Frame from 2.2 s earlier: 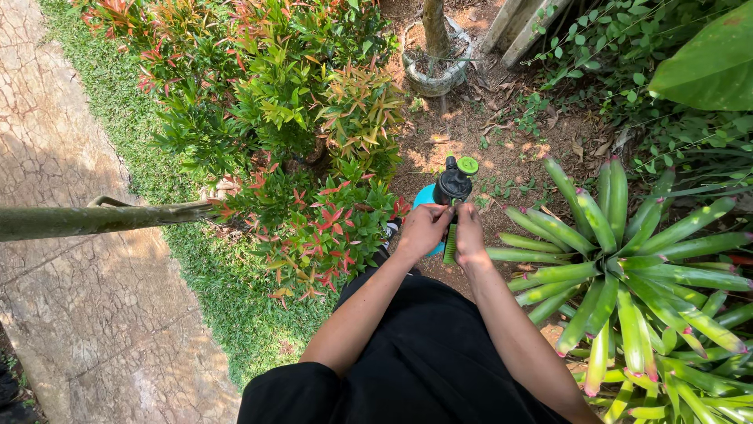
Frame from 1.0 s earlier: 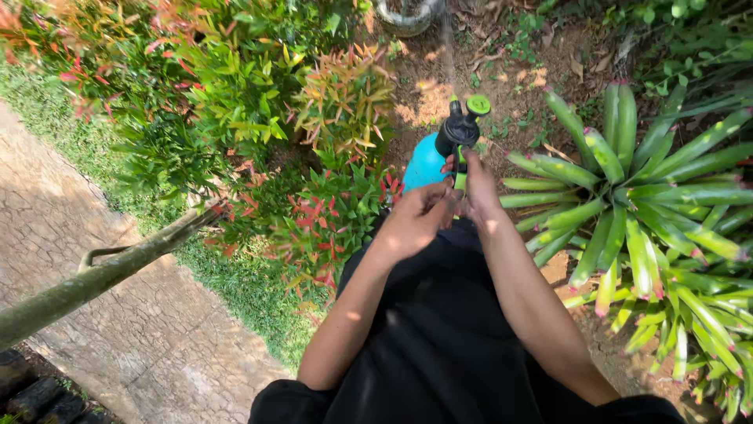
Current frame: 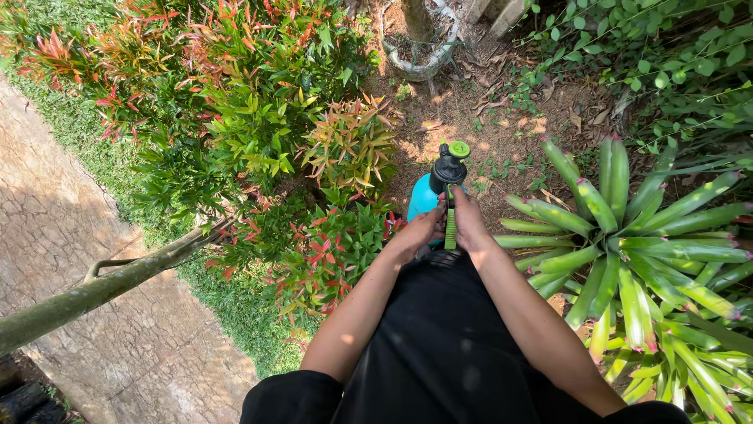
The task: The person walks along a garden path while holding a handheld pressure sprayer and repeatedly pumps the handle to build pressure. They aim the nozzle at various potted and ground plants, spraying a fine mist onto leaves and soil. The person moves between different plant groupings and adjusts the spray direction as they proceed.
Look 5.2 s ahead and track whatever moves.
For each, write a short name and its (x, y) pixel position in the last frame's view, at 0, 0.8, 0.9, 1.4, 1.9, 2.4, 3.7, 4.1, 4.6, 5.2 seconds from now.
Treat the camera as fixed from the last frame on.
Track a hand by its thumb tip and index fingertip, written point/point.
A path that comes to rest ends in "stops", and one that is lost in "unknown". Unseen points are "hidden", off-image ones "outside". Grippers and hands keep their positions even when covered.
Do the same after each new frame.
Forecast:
turquoise pressure sprayer: (438, 185) (449, 188) (449, 187) (448, 179) (436, 183) (437, 186) (484, 94) (517, 61) (583, 19) (479, 101)
left hand: (440, 207)/(453, 220) (454, 213)/(454, 229) (454, 213)/(454, 229) (455, 208)/(459, 221) (446, 208)/(450, 224) (444, 212)/(447, 230) (480, 192)/(481, 159) (498, 187)/(501, 141) (542, 185)/(545, 129) (478, 193)/(482, 166)
right hand: (454, 187)/(442, 197) (466, 190)/(452, 200) (465, 190)/(452, 199) (466, 186)/(453, 196) (452, 186)/(440, 198) (452, 190)/(440, 202) (512, 131)/(486, 142) (546, 116)/(510, 125) (619, 103)/(568, 109) (501, 132)/(477, 146)

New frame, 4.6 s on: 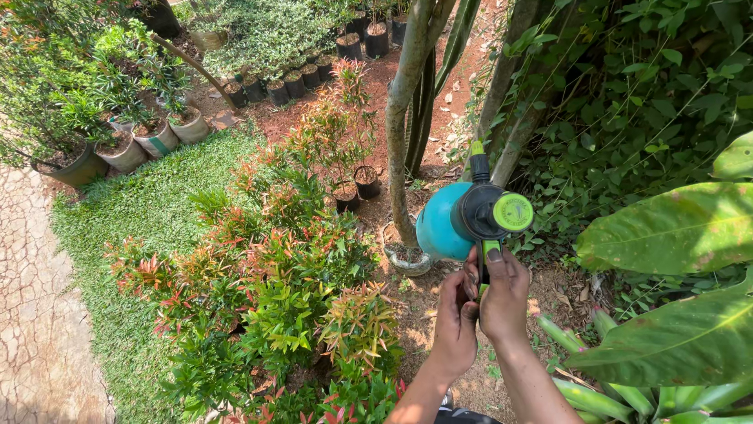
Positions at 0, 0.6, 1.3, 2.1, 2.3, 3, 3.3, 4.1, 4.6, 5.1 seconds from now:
turquoise pressure sprayer: (462, 219) (437, 267) (434, 320) (455, 261) (462, 254) (439, 232) (423, 249) (420, 288) (415, 286) (415, 308)
left hand: (474, 302)/(470, 273) (451, 329)/(452, 312) (449, 353)/(446, 350) (469, 349)/(465, 318) (473, 343)/(464, 311) (429, 263)/(445, 263) (421, 246)/(438, 255) (417, 278)/(431, 297) (425, 288)/(434, 310) (432, 314)/(440, 336)
right hand: (491, 251)/(473, 259) (455, 284)/(443, 296) (445, 325)/(437, 340) (483, 298)/(465, 301) (491, 293)/(471, 296) (452, 237)/(438, 251) (431, 253)/(424, 258) (448, 294)/(451, 289) (401, 259)/(411, 262) (421, 241)/(436, 262)

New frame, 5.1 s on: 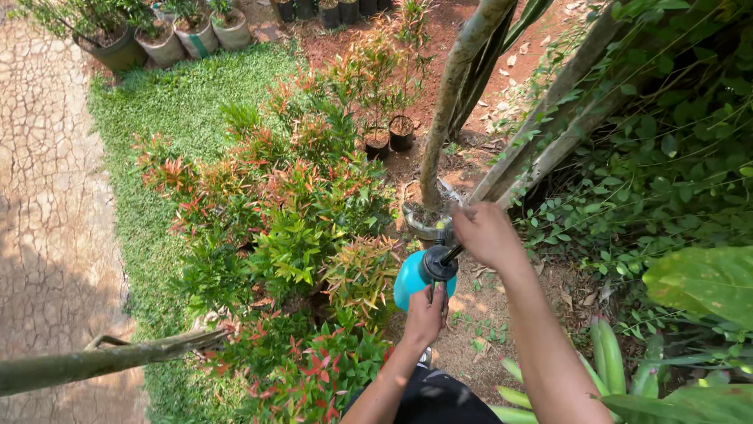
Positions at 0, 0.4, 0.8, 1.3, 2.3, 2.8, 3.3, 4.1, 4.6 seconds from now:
turquoise pressure sprayer: (427, 273) (428, 289) (442, 323) (417, 392) outside outside outside outside outside
left hand: (442, 283)/(444, 306) (442, 292)/(441, 314) (470, 333)/(461, 350) (446, 397)/(451, 406) outside outside outside outside outside
right hand: (452, 208)/(462, 233) (449, 232)/(458, 256) (464, 286)/(479, 309) (425, 328)/(442, 341) outside outside outside outside outside

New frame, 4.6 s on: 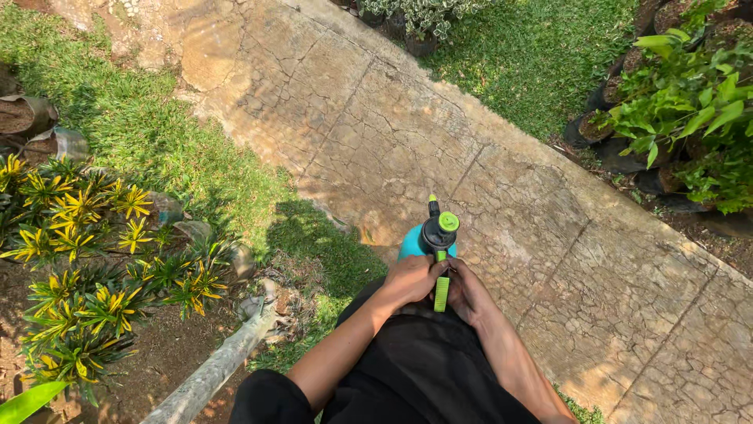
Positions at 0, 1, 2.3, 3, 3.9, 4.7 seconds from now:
turquoise pressure sprayer: (431, 241) (518, 108) outside outside outside outside
left hand: (446, 261)/(437, 270) (390, 230)/(399, 233) outside outside outside outside
right hand: (451, 257)/(434, 262) (542, 108)/(530, 124) outside outside outside outside

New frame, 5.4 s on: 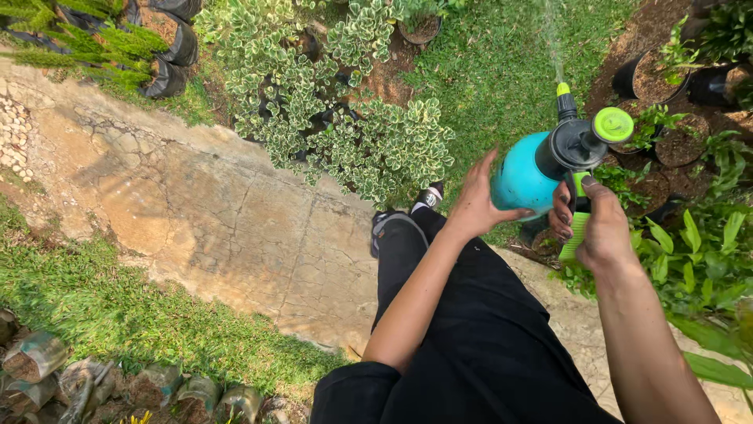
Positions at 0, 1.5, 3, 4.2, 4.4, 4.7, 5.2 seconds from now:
turquoise pressure sprayer: (545, 165) outside outside outside outside outside outside
left hand: (526, 216)/(491, 149) outside outside outside outside outside outside
right hand: (585, 179)/(567, 198) outside outside outside outside outside outside

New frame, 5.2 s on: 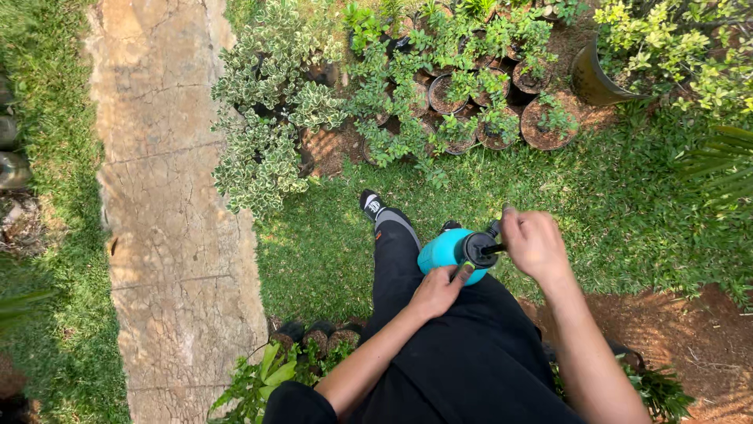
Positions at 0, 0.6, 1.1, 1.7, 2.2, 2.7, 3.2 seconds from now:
turquoise pressure sprayer: (460, 253) (457, 257) (460, 246) (451, 221) (437, 229) (443, 228) (447, 234)
left hand: (472, 272)/(459, 287) (467, 268)/(456, 289) (468, 248)/(461, 269) (458, 229)/(456, 240) (448, 244)/(447, 259) (458, 235)/(453, 250) (468, 242)/(460, 259)
right hand: (503, 216)/(509, 242) (473, 218)/(482, 238) (464, 201)/(475, 217) (464, 175)/(472, 183) (445, 195)/(455, 211) (461, 190)/(468, 206) (472, 189)/(476, 205)

